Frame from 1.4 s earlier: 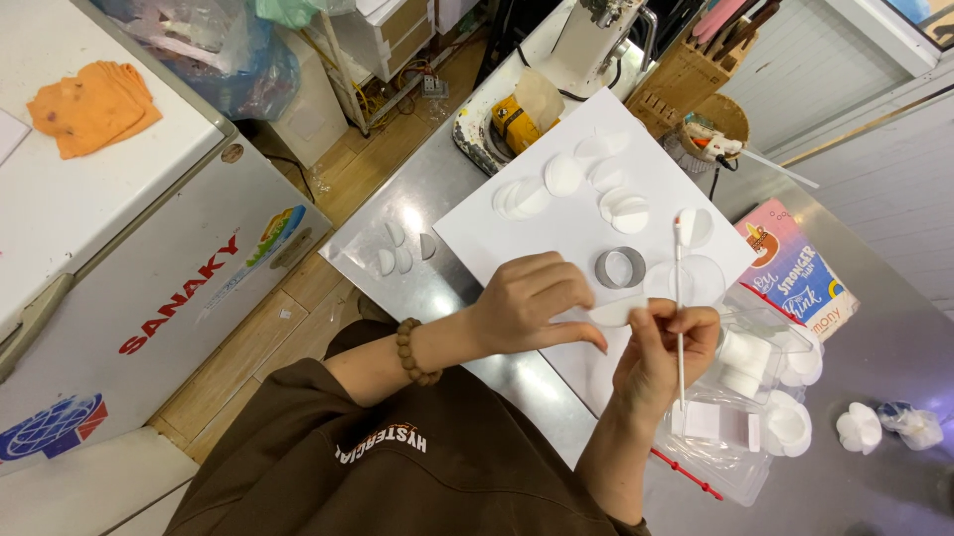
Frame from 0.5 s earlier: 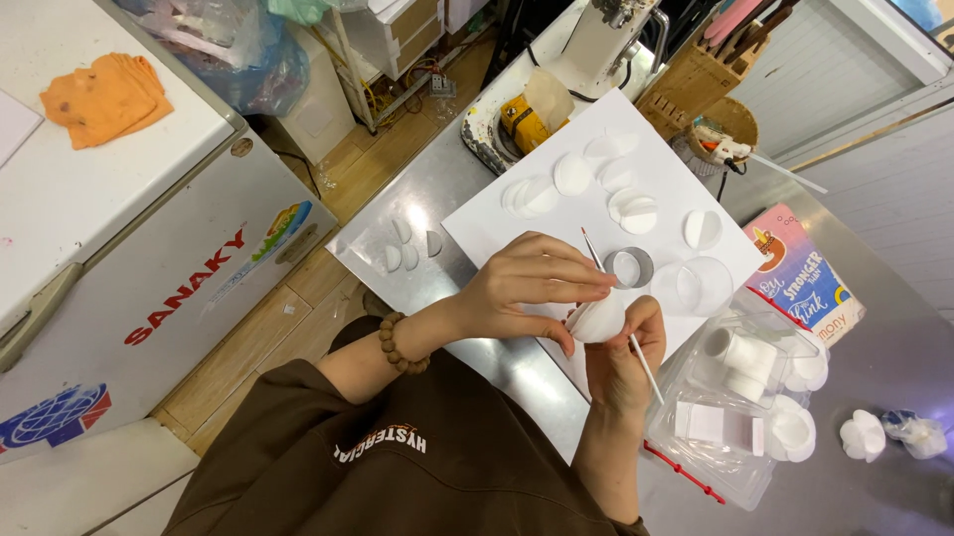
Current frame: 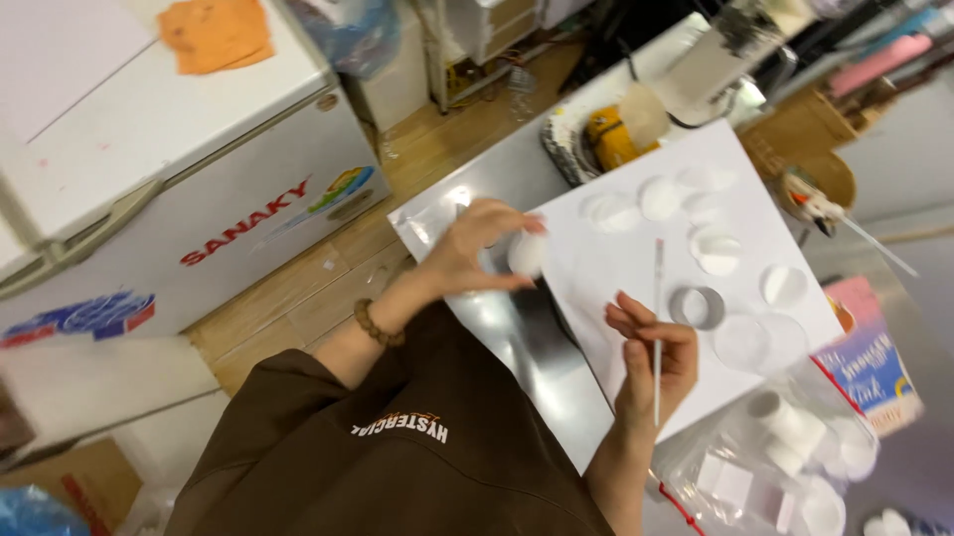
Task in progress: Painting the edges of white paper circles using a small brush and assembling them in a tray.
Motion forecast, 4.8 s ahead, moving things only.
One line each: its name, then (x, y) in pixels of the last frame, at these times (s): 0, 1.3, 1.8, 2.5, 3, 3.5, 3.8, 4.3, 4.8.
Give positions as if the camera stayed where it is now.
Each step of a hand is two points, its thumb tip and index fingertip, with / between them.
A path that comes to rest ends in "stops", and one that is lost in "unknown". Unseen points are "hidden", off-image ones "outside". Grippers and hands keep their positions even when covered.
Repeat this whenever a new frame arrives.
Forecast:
thin white paintbrush: (657, 331) (686, 394) (683, 375) (674, 378) (718, 401) (730, 409) (752, 413) (740, 399) (726, 383)
white paper circle: (613, 211) (617, 211) (625, 319) (626, 327) (669, 343) (686, 349) (710, 346) (692, 337) (681, 334)
left hand: (527, 282)/(537, 230) (631, 217)/(625, 202) (634, 293)/(631, 284) (620, 242)/(612, 235) (739, 276)/(727, 248) (726, 238)/(718, 231) (720, 248)/(723, 243) (670, 307)/(688, 297) (675, 318)/(702, 306)
right hand: (627, 338)/(641, 329) (682, 365)/(693, 368) (656, 341)/(682, 327) (642, 343)/(652, 342) (681, 364)/(698, 378) (698, 368)/(716, 383) (724, 366)/(739, 383) (703, 366)/(722, 375) (684, 350)/(705, 360)

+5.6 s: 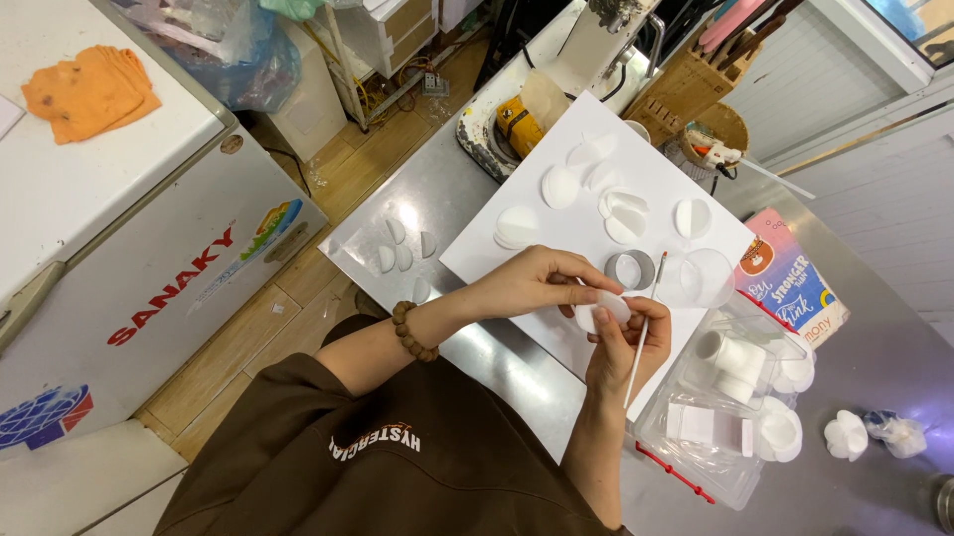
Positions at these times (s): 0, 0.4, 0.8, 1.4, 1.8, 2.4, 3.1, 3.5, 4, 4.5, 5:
thin white paintbrush: (644, 333) (637, 337) (640, 341) (629, 337) (631, 337) (631, 332) (645, 348) (612, 353) (778, 335) (761, 282) (742, 275)
white paper circle: (601, 311) (592, 301) (600, 309) (597, 318) (587, 315) (601, 340) (574, 336) (573, 322) (547, 299) stops
left hand: (596, 299)/(616, 292) (585, 284)/(610, 270) (571, 319)/(611, 283) (571, 329)/(615, 294) (568, 308)/(594, 300) (575, 360)/(589, 350) (552, 358)/(561, 323) (549, 339)/(560, 300) (526, 306)/(537, 276) stops
right hand: (604, 306)/(629, 302) (621, 314)/(615, 308) (625, 314)/(619, 308) (631, 331)/(610, 321) (618, 323)/(607, 321) (635, 348)/(617, 322) (593, 341)/(610, 304) (580, 339)/(581, 322) (769, 309)/(757, 296) (740, 265)/(739, 272) (712, 261)/(723, 274)

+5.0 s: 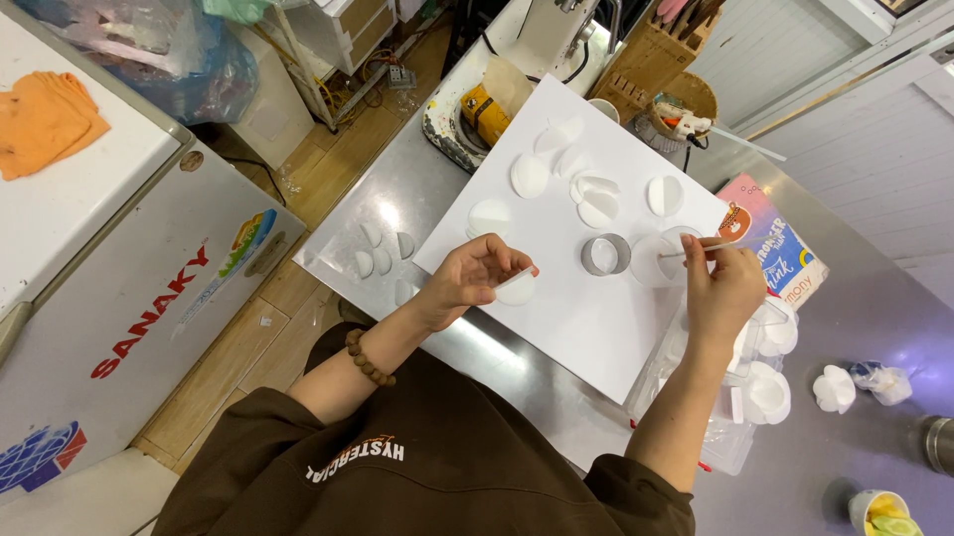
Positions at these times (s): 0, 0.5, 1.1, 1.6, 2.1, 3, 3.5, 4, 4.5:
thin white paintbrush: (715, 247) (699, 339) (615, 337) (638, 354) (728, 266) (642, 338) (636, 339) (636, 342) (604, 338)
white paper circle: (516, 286) (522, 286) (528, 309) (534, 301) (531, 312) (539, 321) (535, 324) (542, 319) (555, 338)
left hand: (493, 296)/(503, 268) (498, 290)/(512, 266) (506, 316)/(515, 283) (516, 315)/(517, 281) (515, 339)/(522, 292) (525, 336)/(558, 286) (521, 330)/(558, 284) (526, 333)/(560, 283) (536, 360)/(551, 308)
right hand: (685, 235)/(697, 247) (683, 328)/(678, 323) (592, 332)/(585, 315) (608, 306)/(617, 316) (700, 255)/(716, 270) (600, 318)/(600, 315) (593, 318)/(593, 320) (595, 320)/(596, 325) (575, 343)/(574, 335)

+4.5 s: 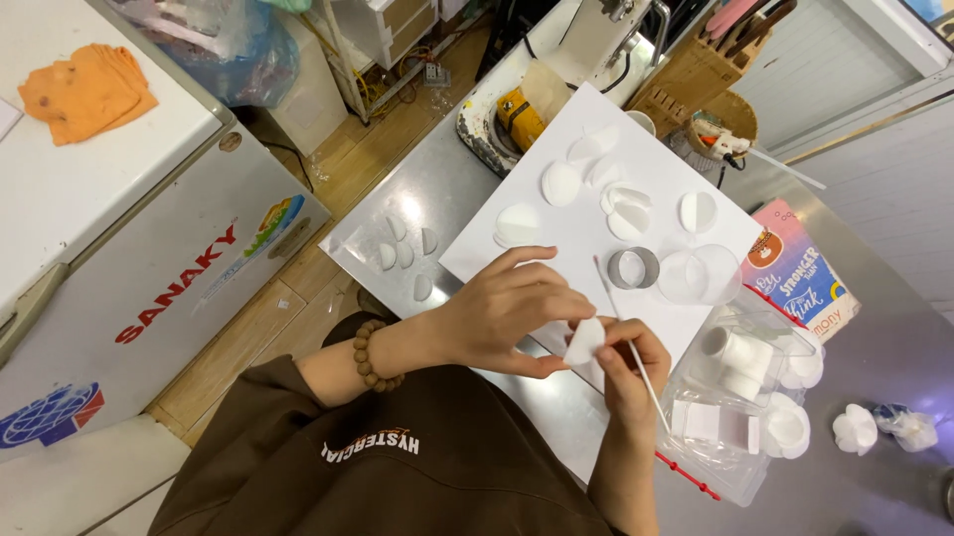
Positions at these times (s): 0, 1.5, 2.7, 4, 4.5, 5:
thin white paintbrush: (632, 345) (684, 323) (685, 330) (656, 327) (664, 329) (667, 327)
white paper circle: (584, 341) (633, 269) (630, 290) (603, 287) (624, 288) (608, 286)
left hand: (566, 361)/(588, 310) (617, 258)/(599, 258) (616, 291)/(606, 291) (613, 284)/(609, 274) (611, 297)/(619, 275) (598, 283)/(609, 261)
right hand: (602, 348)/(601, 340) (650, 287)/(655, 288) (641, 299)/(654, 299) (604, 308)/(622, 295) (627, 298)/(635, 297) (610, 302)/(642, 321)

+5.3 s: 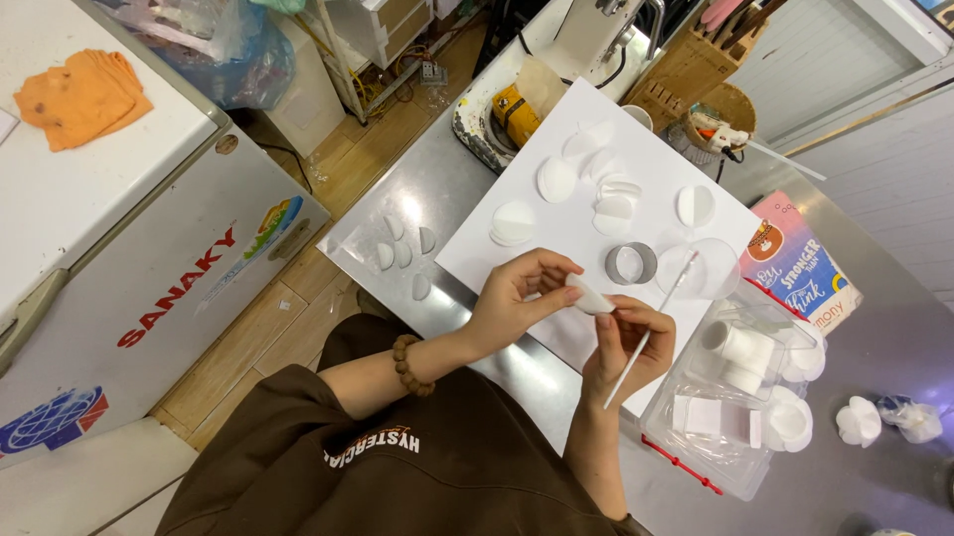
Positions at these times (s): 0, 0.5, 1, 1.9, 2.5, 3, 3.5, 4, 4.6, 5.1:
thin white paintbrush: (650, 331) (678, 341) (629, 322) (690, 358) (679, 361) (678, 359) (653, 346) (642, 343) (648, 327) (640, 326)
white paper circle: (589, 295) (545, 304) stops
white paper circle: (514, 222) (517, 228) (519, 233) (669, 314) (655, 315) (651, 314) (604, 300) (593, 293) (611, 279) (601, 278)
left hand: (574, 295)/(580, 274) (532, 242)/(532, 224) (510, 221)/(504, 210) (587, 225)/(570, 215) (617, 204)/(614, 202) (595, 199)/(589, 193) (591, 287)/(596, 266) (587, 280)/(596, 259) (574, 265)/(594, 247) (575, 264)/(599, 244)
right hand: (604, 311)/(629, 315) (683, 334)/(684, 299) (601, 295)/(619, 284) (678, 322)/(694, 331) (664, 328)/(679, 331) (660, 324)/(676, 328) (610, 311)/(612, 296) (603, 306)/(603, 296) (627, 298)/(620, 279) (621, 301)/(613, 282)

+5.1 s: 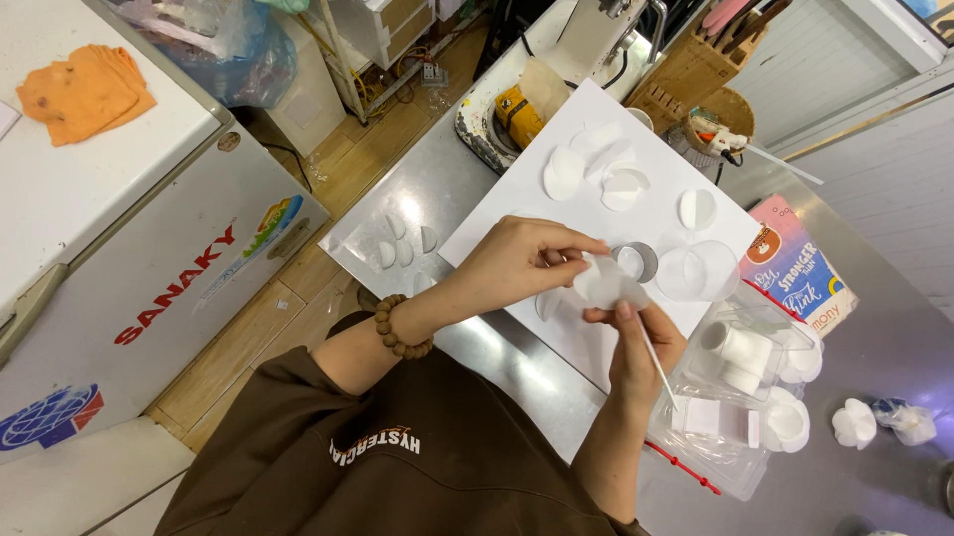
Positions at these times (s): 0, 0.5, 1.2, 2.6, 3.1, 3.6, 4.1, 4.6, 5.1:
white paper circle: (607, 283) (607, 288) (601, 286) (604, 295) (594, 304) (606, 310) (601, 311) (606, 294) (590, 319)
left hand: (581, 268)/(605, 249) (586, 276)/(610, 261) (585, 283)/(619, 256) (578, 310)/(613, 269) (577, 291)/(600, 277) (585, 304)/(603, 289) (584, 308)/(581, 306) (581, 302)/(588, 294) (570, 343)/(589, 310)
right hand: (625, 305)/(617, 286) (617, 295)/(629, 290) (612, 296)/(633, 289) (626, 311)/(644, 293) (612, 313)/(623, 300) (642, 319)/(630, 300) (627, 317)/(646, 296) (614, 303)/(639, 301) (606, 320)/(634, 310)

